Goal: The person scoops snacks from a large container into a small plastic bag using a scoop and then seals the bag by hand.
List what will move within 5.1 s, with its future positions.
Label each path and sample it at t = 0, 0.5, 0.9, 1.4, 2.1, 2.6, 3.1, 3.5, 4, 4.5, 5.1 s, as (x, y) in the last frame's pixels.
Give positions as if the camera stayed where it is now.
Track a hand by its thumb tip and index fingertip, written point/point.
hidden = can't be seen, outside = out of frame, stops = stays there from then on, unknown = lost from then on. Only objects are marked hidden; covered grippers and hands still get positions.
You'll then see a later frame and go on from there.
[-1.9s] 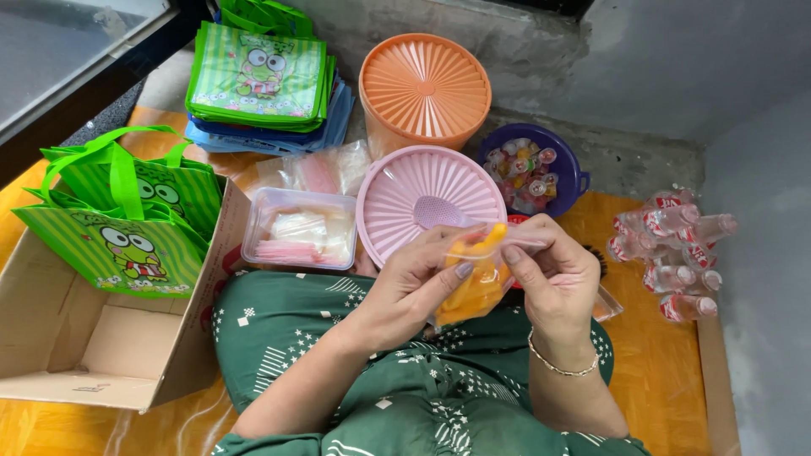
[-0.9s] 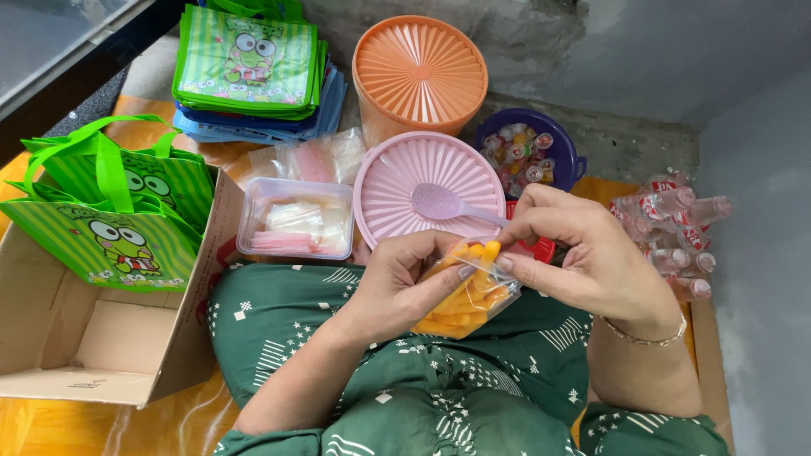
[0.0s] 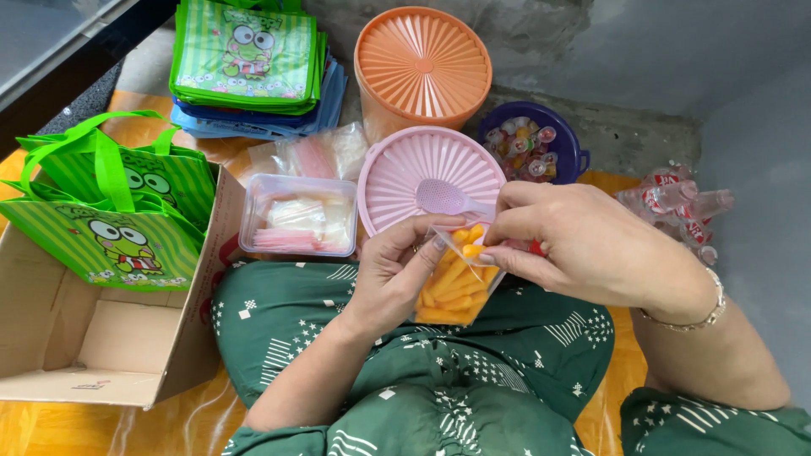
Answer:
small clear zip bag of orange snack sticks: (455, 276) (454, 268) (454, 258) (452, 254) (452, 257) (454, 258) (459, 249) (468, 241) (485, 251) (487, 265) (488, 267)
left hand: (443, 239)/(466, 225) (445, 250)/(453, 205) (457, 258)/(458, 219) (449, 246)/(462, 219) (441, 226)/(462, 205) (444, 216)/(464, 188) (432, 206)/(456, 181) (466, 219)/(473, 196) (480, 242)/(485, 235) (499, 259)/(501, 264) (488, 257)/(490, 254)
right hand: (485, 259)/(473, 247) (484, 255)/(469, 249) (477, 253)/(484, 254) (478, 250)/(495, 245) (474, 228)/(457, 217) (452, 225)/(444, 217) (501, 209)/(510, 210) (506, 224)/(510, 176) (531, 240)/(526, 240) (508, 261)/(509, 255) (515, 257)/(518, 258)

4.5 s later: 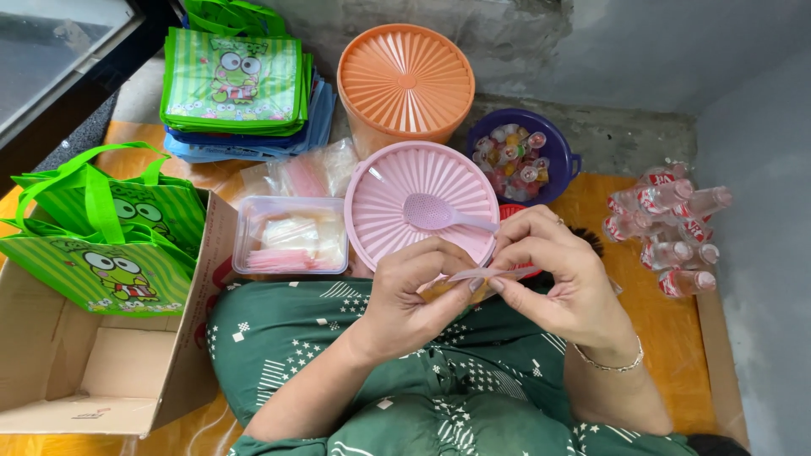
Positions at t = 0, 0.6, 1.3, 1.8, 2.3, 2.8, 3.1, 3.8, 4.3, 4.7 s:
small clear zip bag of orange snack sticks: (466, 285) (468, 286) (465, 302) (457, 290) (448, 286) (458, 286) (466, 296) (465, 301) (505, 259) (475, 247)
left hand: (478, 278)/(479, 284) (467, 277)/(468, 274) (478, 288)/(474, 285) (451, 256)/(450, 228) (440, 247)/(441, 249) (441, 245)/(443, 241) (474, 286)/(470, 269) (449, 261)/(441, 264) (362, 211)/(375, 225) (472, 274)/(465, 247)
right hand: (488, 279)/(488, 274) (495, 274)/(498, 275) (478, 293)/(482, 297) (483, 265)/(490, 274) (487, 262)/(498, 275) (496, 253)/(494, 255) (486, 272)/(490, 276) (488, 249)/(482, 260) (548, 211)/(544, 223) (529, 199)/(501, 196)

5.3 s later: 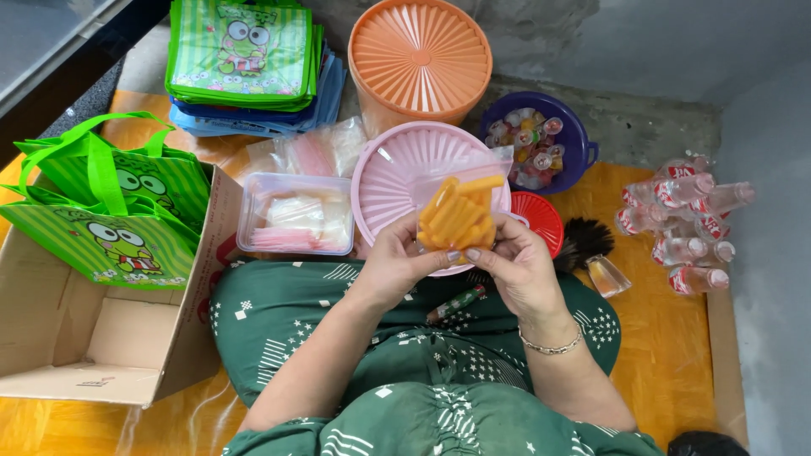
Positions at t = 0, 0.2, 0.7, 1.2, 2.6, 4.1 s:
small clear zip bag of orange snack sticks: (460, 209) (462, 212) (464, 221) (450, 237) (435, 217) (396, 76)
left hand: (467, 256)/(456, 218) (455, 252)/(448, 227) (453, 258)/(434, 218) (466, 240)/(458, 225) (442, 218)/(431, 201) (356, 78)/(326, 70)
right hand: (465, 252)/(472, 222) (462, 253)/(470, 236) (459, 265)/(465, 243) (451, 277)/(457, 249) (463, 247)/(466, 217) (444, 101)/(456, 76)

